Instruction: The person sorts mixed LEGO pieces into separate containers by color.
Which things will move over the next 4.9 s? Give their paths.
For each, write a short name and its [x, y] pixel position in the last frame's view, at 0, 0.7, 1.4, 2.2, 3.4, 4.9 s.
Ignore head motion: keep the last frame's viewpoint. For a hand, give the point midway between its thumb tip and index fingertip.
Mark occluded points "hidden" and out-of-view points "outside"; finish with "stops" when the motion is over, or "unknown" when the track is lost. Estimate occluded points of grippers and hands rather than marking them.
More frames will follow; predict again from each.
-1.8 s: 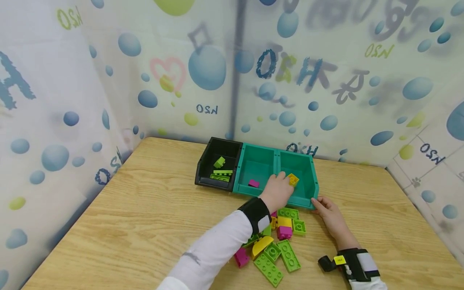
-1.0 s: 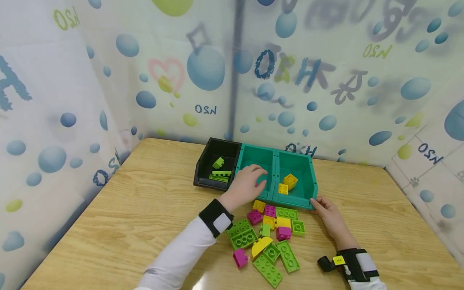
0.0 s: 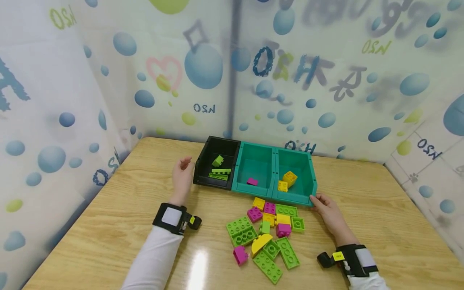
left hand: [188, 160] [192, 170] stops
right hand: [307, 197] [307, 197] [323, 186] [284, 214] [283, 230] [275, 227]

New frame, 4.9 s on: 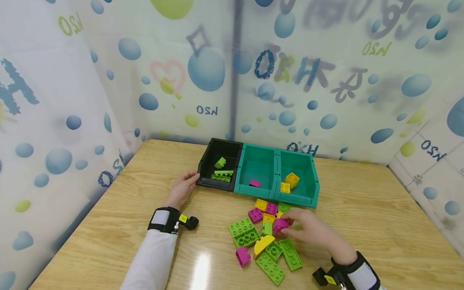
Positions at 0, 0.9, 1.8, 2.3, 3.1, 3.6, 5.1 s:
magenta brick: [280, 226] [272, 186] [263, 180] stops
right hand: [277, 228] [269, 188] [259, 183] [263, 186] [273, 196] [286, 214] [290, 228]

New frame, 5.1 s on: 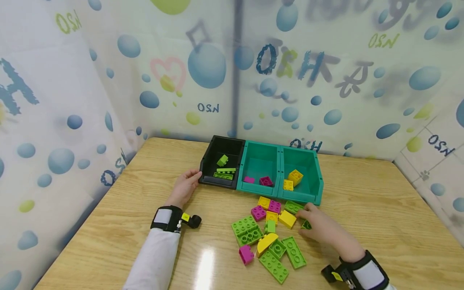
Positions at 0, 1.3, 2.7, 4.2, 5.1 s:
small green square plate: [306, 223] [307, 219] [251, 178] [222, 173] [222, 173]
right hand: [293, 226] [294, 224] [241, 180] [224, 184] [246, 186]

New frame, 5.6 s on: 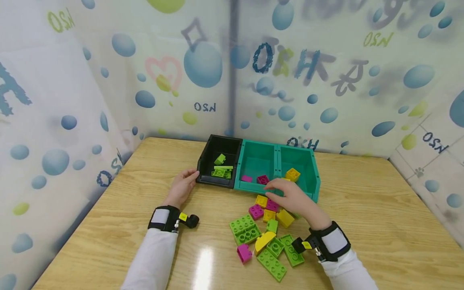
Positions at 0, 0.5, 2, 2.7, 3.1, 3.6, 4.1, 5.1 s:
long green plate: hidden [290, 209] [292, 207] [299, 210] [300, 212] [300, 212] [294, 205] [239, 185]
right hand: [261, 193] [276, 195] [290, 214] [298, 220] [299, 219] [295, 215] [290, 208] [235, 187]

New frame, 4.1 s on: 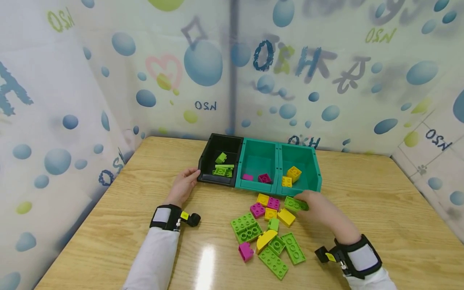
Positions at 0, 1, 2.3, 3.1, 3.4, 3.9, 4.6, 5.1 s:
long green plate: [296, 204] [241, 184] [220, 171] [222, 167] stops
right hand: [291, 206] [236, 186] [219, 174] [222, 174] [228, 171] [240, 177] [256, 191] [265, 195]

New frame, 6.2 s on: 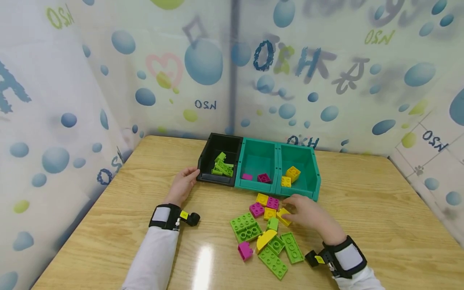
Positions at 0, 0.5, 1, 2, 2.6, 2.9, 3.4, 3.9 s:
yellow brick: [284, 217] [284, 217] [285, 213] [287, 212] [292, 206] [293, 201] [291, 183] [290, 180]
right hand: [279, 211] [277, 212] [276, 215] [278, 212] [284, 205] [285, 201] [284, 183] [290, 178]

